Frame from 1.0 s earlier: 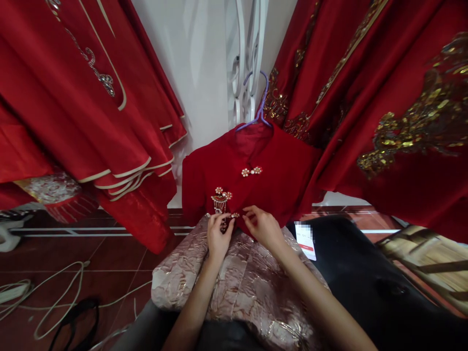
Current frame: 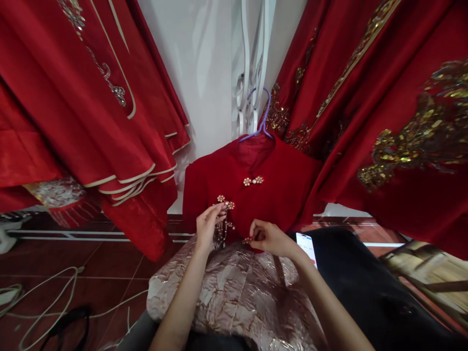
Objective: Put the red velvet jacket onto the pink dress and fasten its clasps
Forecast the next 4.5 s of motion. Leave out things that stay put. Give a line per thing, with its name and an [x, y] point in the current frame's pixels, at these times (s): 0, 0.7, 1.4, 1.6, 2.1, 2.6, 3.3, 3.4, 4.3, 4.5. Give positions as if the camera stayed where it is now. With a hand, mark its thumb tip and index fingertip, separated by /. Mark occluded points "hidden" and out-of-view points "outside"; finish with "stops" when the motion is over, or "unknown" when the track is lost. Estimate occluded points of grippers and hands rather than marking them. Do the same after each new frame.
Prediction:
red velvet jacket: [250, 190] [251, 190] [250, 190] [250, 191] [249, 191] [252, 193] [256, 194] [257, 194] [258, 160] [258, 159]
left hand: [221, 207]/[223, 205] [229, 205]/[228, 201] [224, 204]/[227, 200] [225, 205]/[226, 200] [223, 202]/[224, 200] [245, 190]/[244, 181] [256, 183]/[257, 183] [254, 182]/[257, 180] [192, 136]/[197, 134] [205, 140]/[208, 140]
right hand: [251, 244]/[252, 237] [251, 248]/[252, 242] [247, 247]/[249, 241] [246, 247]/[248, 240] [246, 246]/[248, 241] [267, 255]/[266, 248] [274, 248]/[271, 246] [273, 237]/[270, 232] [295, 157]/[309, 153] [294, 146]/[318, 139]

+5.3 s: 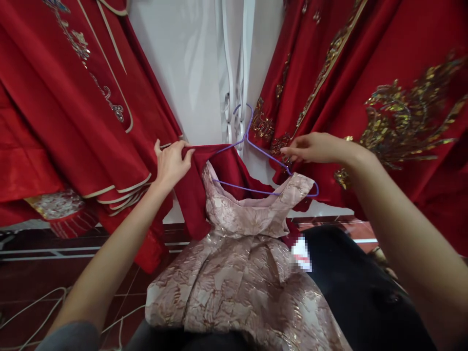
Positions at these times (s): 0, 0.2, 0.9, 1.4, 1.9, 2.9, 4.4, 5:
red velvet jacket: [199, 185] [189, 191] [179, 206] [193, 207] [191, 205] [183, 215] [197, 230] [209, 237]
left hand: [192, 149]/[191, 149] [184, 148]/[184, 147] [182, 167]/[184, 167] [205, 168]/[206, 168] [201, 166]/[204, 165] [175, 178]/[172, 178] [216, 211]/[222, 215] [237, 220]/[242, 224]
right hand: [280, 153]/[288, 160] [269, 158]/[271, 151] [285, 166]/[285, 157] [302, 169]/[299, 168] [303, 166]/[300, 165] [314, 185]/[313, 186] [337, 188]/[333, 190] [283, 159]/[280, 157]

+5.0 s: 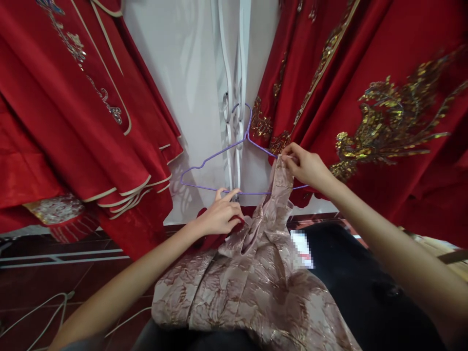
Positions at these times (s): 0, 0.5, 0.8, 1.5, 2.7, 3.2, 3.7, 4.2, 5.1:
red velvet jacket: [212, 237] [217, 232] [218, 234] [183, 217] [189, 205] [195, 197] [187, 201] [182, 206] [188, 196]
pink brocade dress: [252, 275] [249, 274] [252, 273] [247, 265] [248, 262] [249, 260] [246, 265] [247, 262] [242, 260]
purple wire hanger: [246, 139] [245, 139] [249, 138] [253, 138] [254, 134] [253, 138] [250, 138] [251, 136] [245, 137]
left hand: [239, 219]/[244, 223] [237, 214]/[242, 216] [248, 213]/[255, 215] [183, 187]/[182, 187] [197, 171]/[196, 171] [197, 165]/[196, 164] [194, 164]/[192, 166] [181, 170]/[177, 172] [208, 147]/[207, 146]
right hand: [283, 157]/[281, 156] [285, 161]/[281, 167] [286, 157]/[283, 161] [288, 152]/[289, 159] [293, 146]/[293, 153] [290, 155]/[289, 159] [288, 153]/[289, 159] [287, 154]/[288, 162] [245, 173]/[250, 175]

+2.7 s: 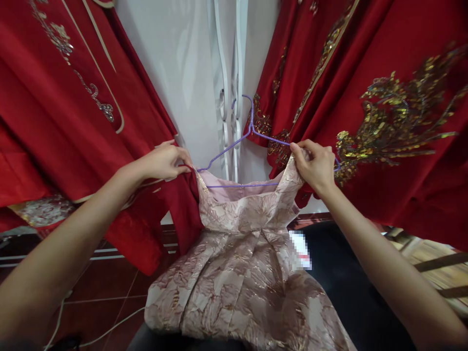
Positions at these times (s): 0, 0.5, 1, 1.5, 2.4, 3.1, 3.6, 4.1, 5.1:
red velvet jacket: [183, 207] [190, 198] [182, 202] [177, 207] [182, 197] [223, 171] [239, 170] [242, 169] [242, 174]
purple wire hanger: [251, 133] [250, 137] [247, 137] [248, 135] [242, 135] stops
left hand: [192, 172]/[191, 171] [192, 165]/[191, 163] [189, 164]/[188, 165] [176, 170]/[172, 172] [204, 146]/[203, 145] [206, 147]/[204, 146] [192, 145]/[190, 144] [192, 151]/[191, 146] [193, 171]/[189, 163]
right hand: [291, 146]/[292, 153] [288, 155]/[287, 160] [287, 153]/[287, 160] [285, 154]/[286, 162] [242, 173]/[247, 176] [246, 163]/[245, 157] [279, 161]/[274, 160] [308, 149]/[300, 146] [331, 175]/[318, 160]

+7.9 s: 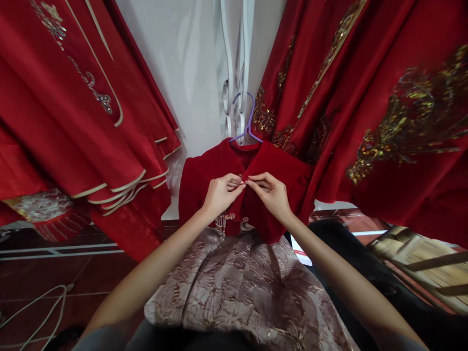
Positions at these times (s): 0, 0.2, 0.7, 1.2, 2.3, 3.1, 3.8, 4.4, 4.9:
left hand: [245, 186]/[243, 183] [244, 186]/[245, 183] [244, 183]/[246, 182] [248, 187]/[249, 185] [250, 187]/[249, 186] [254, 187]/[246, 178] [250, 183]/[258, 182] [213, 203]/[225, 199] [226, 207]/[226, 204]
right hand: [251, 183]/[251, 181] [249, 185]/[252, 180] [249, 183]/[253, 177] [250, 183]/[255, 173] [253, 183]/[256, 172] [257, 180]/[262, 167] [297, 203]/[302, 198] [235, 212]/[233, 203] [235, 206]/[237, 206]

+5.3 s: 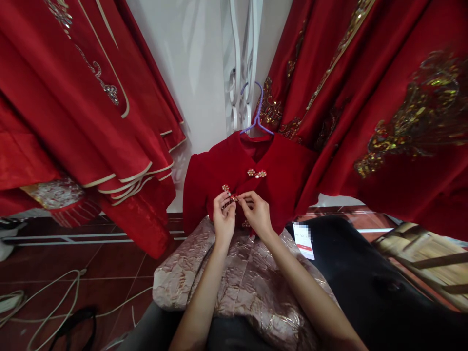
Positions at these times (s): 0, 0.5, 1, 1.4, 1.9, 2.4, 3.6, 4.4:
left hand: [234, 202]/[227, 193] [232, 200]/[228, 193] [233, 198]/[231, 187] [234, 196]/[231, 189] [234, 196]/[230, 188] [233, 195]/[230, 187] [226, 192]/[219, 186] [244, 220]/[237, 208]
right hand: [241, 198]/[240, 199] [239, 196]/[236, 196] [242, 196]/[240, 196] [241, 196]/[239, 195] [240, 196]/[238, 196] [240, 198]/[237, 196] [238, 197]/[235, 193] [257, 225]/[254, 219]

